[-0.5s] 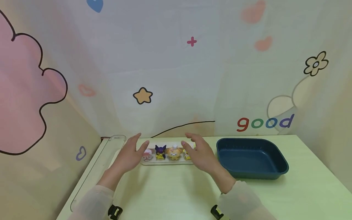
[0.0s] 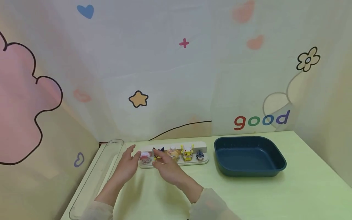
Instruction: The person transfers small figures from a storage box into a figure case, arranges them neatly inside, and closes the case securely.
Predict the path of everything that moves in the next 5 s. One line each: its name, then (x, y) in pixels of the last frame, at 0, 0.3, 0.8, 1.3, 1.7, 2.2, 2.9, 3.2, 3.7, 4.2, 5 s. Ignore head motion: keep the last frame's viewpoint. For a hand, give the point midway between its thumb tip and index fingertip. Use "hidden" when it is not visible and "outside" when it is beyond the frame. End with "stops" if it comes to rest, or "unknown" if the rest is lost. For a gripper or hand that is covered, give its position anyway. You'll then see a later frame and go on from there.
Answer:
pink and white hooded figure: (145, 158) (145, 158) (144, 158) (144, 157) (142, 157) (141, 155) (147, 154) (150, 152) (160, 152) (175, 148) (197, 144)
left hand: (142, 145) (140, 149) (142, 152) (145, 152) (144, 152) (143, 148) (148, 146) (152, 146) (162, 145) (175, 142) (195, 138)
right hand: (156, 152) (151, 159) (150, 162) (150, 163) (149, 163) (150, 160) (155, 150) (156, 148) (166, 146) (180, 143) (201, 139)

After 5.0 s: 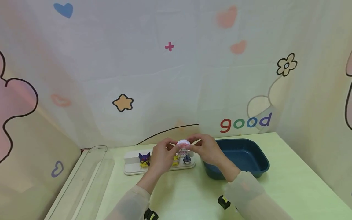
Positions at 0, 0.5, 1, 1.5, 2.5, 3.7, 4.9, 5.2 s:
pink and white hooded figure: (184, 147) (195, 146) (205, 146) (210, 148) (211, 153) (212, 156) stops
left hand: (182, 142) (193, 141) (202, 141) (207, 142) (208, 145) (209, 147) (158, 147) (143, 152)
right hand: (188, 142) (198, 140) (207, 140) (212, 141) (212, 145) (214, 145) (172, 151) (158, 157)

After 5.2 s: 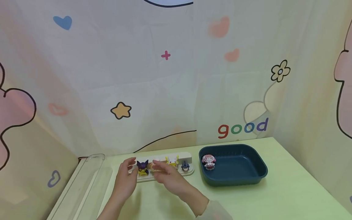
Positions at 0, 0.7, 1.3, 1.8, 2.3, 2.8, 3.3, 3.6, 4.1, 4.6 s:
yellow figure with purple hood: (143, 167) (143, 167) (142, 167) (138, 165) (137, 164) (140, 161) (148, 160) (154, 159) (162, 158) (172, 159)
left hand: (141, 158) (142, 164) (143, 165) (141, 163) (139, 161) (143, 159) (151, 159) (156, 158) (164, 157) (173, 156)
right hand: (156, 164) (149, 173) (148, 174) (146, 172) (145, 168) (148, 162) (155, 159) (161, 157) (169, 156) (177, 155)

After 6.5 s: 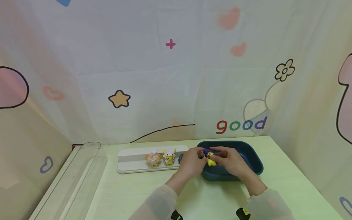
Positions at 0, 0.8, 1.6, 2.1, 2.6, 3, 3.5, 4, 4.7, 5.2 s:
yellow figure with purple hood: (210, 157) (212, 166) (211, 170) stops
left hand: (206, 151) (207, 164) (207, 164) (202, 159) (195, 157) (184, 156) (170, 157) (156, 157) stops
right hand: (210, 150) (210, 158) (209, 163) (212, 159) (205, 152) (194, 152) (176, 158) (164, 161) (161, 160) (161, 161)

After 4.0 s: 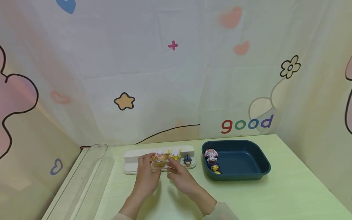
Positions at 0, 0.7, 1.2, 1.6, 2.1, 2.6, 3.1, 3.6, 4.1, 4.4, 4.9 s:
orange figure with white chef hat: (159, 159) (160, 158) (159, 159) (160, 158) (160, 158) (164, 159) (167, 159) (171, 158) (175, 157) (179, 156) (187, 154)
left hand: (161, 157) (159, 156) (160, 156) (159, 155) (159, 155) (163, 155) (166, 155) (169, 154) (174, 154) (177, 153) (184, 150)
right hand: (170, 161) (166, 161) (166, 161) (166, 161) (167, 158) (169, 155) (173, 154) (176, 153) (181, 153) (184, 151) (191, 149)

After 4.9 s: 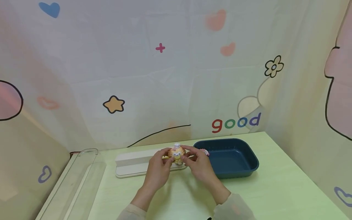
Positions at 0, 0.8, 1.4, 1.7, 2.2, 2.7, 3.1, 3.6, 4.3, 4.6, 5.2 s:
orange figure with white chef hat: (177, 154) (190, 151) (200, 150) (204, 149) (213, 148) (217, 152) (216, 155) stops
left hand: (175, 151) (188, 147) (196, 145) (199, 145) (206, 150) (212, 153) (213, 156) (213, 157) (205, 148) (196, 147) (178, 153)
right hand: (183, 149) (195, 146) (204, 144) (208, 143) (215, 142) (219, 146) (218, 148) (219, 149) (212, 141) (201, 142) (183, 154)

